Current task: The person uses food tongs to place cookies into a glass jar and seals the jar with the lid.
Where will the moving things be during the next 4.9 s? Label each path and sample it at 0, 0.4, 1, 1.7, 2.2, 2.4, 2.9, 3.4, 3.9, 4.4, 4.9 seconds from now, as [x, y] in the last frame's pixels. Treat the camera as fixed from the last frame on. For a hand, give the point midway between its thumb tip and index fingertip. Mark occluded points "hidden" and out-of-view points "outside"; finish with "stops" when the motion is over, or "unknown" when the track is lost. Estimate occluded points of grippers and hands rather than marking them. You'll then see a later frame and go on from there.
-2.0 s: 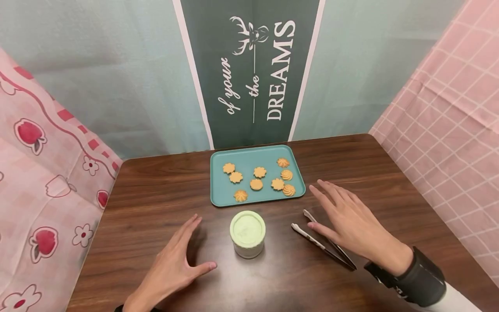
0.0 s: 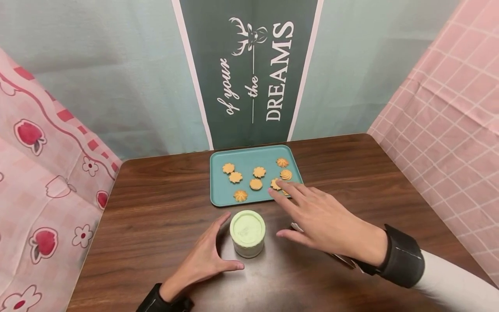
left hand: [241, 240] [242, 240] [248, 238] [250, 235] [253, 234] [255, 235] [256, 236] [256, 234] [258, 237] stops
right hand: [279, 214] [269, 219] [254, 226] [242, 235] [240, 236] [240, 238] [241, 241] [243, 240] [243, 241] [245, 243] [246, 245]

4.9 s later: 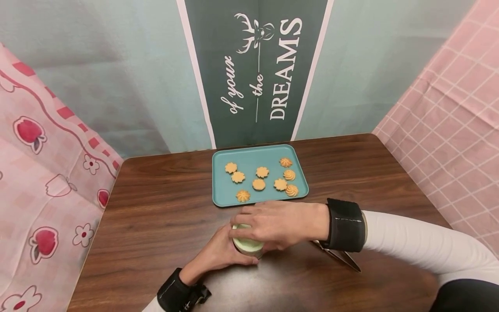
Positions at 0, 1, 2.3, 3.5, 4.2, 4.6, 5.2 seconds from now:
light green jar lid: [249, 234] [249, 234] [249, 234] [268, 215] [280, 209] [279, 211] [277, 221]
right hand: [250, 248] [241, 242] [253, 246] [270, 225] [282, 216] [279, 220] [277, 229]

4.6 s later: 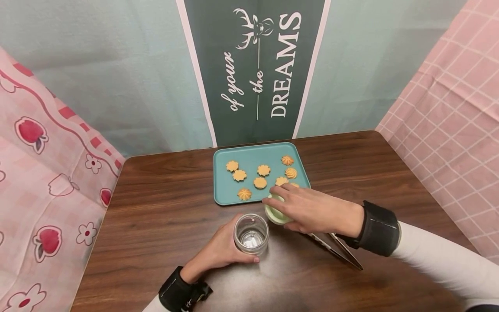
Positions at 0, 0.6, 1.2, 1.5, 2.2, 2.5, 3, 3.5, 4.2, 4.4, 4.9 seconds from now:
light green jar lid: [280, 208] [278, 218] [278, 224] [279, 228] stops
right hand: [280, 217] [279, 226] [277, 233] [277, 235] [279, 238] [278, 237] [276, 235] [285, 220] [302, 213] [308, 212] [318, 215]

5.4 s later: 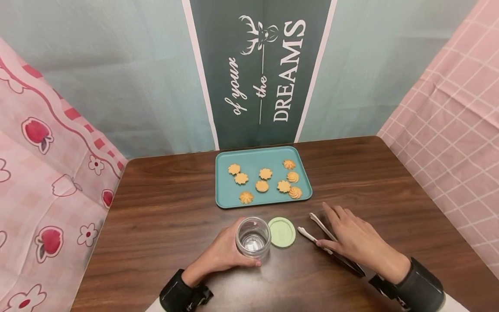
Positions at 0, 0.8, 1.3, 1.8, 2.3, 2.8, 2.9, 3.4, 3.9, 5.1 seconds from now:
metal food tongs with white tips: [330, 244] [330, 244] [330, 244] [330, 244] [329, 243] [330, 242] [331, 241] [332, 234] [335, 225] [333, 207]
right hand: [327, 225] [332, 232] [331, 236] [330, 237] [330, 246] [332, 246] [332, 244] [337, 234] [339, 225] [337, 206]

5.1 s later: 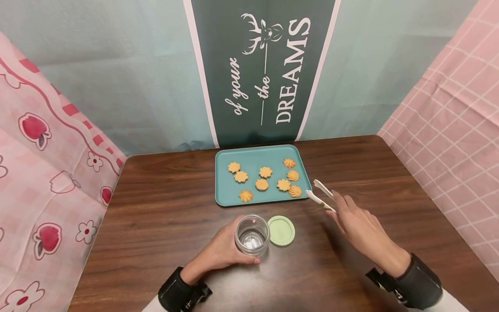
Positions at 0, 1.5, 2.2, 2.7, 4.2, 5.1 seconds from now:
metal food tongs with white tips: [334, 206] [324, 203] [318, 200] [316, 199] stops
right hand: [337, 205] [326, 199] [320, 197] [318, 196] stops

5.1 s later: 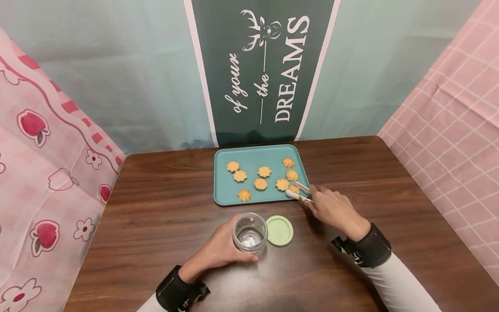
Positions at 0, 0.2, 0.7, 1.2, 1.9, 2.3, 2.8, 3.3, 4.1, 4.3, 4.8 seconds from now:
clear glass jar: [250, 235] [249, 234] [248, 231] [248, 227] [249, 221] stops
metal food tongs with white tips: [312, 198] [310, 197] [310, 197] [310, 195] [313, 193] [311, 190] [310, 188] [305, 194] [289, 216] [288, 219] [284, 219]
round swirl butter cookie: [293, 190] [293, 190] [293, 190] [293, 187] [293, 182] [291, 178] [288, 175] [281, 178] [259, 203] [256, 205] [253, 209]
left hand: [261, 241] [261, 240] [259, 237] [259, 232] [261, 225] stops
right hand: [315, 199] [313, 197] [313, 197] [313, 193] [314, 189] [314, 185] [312, 182] [307, 187] [286, 211] [284, 214] [280, 217]

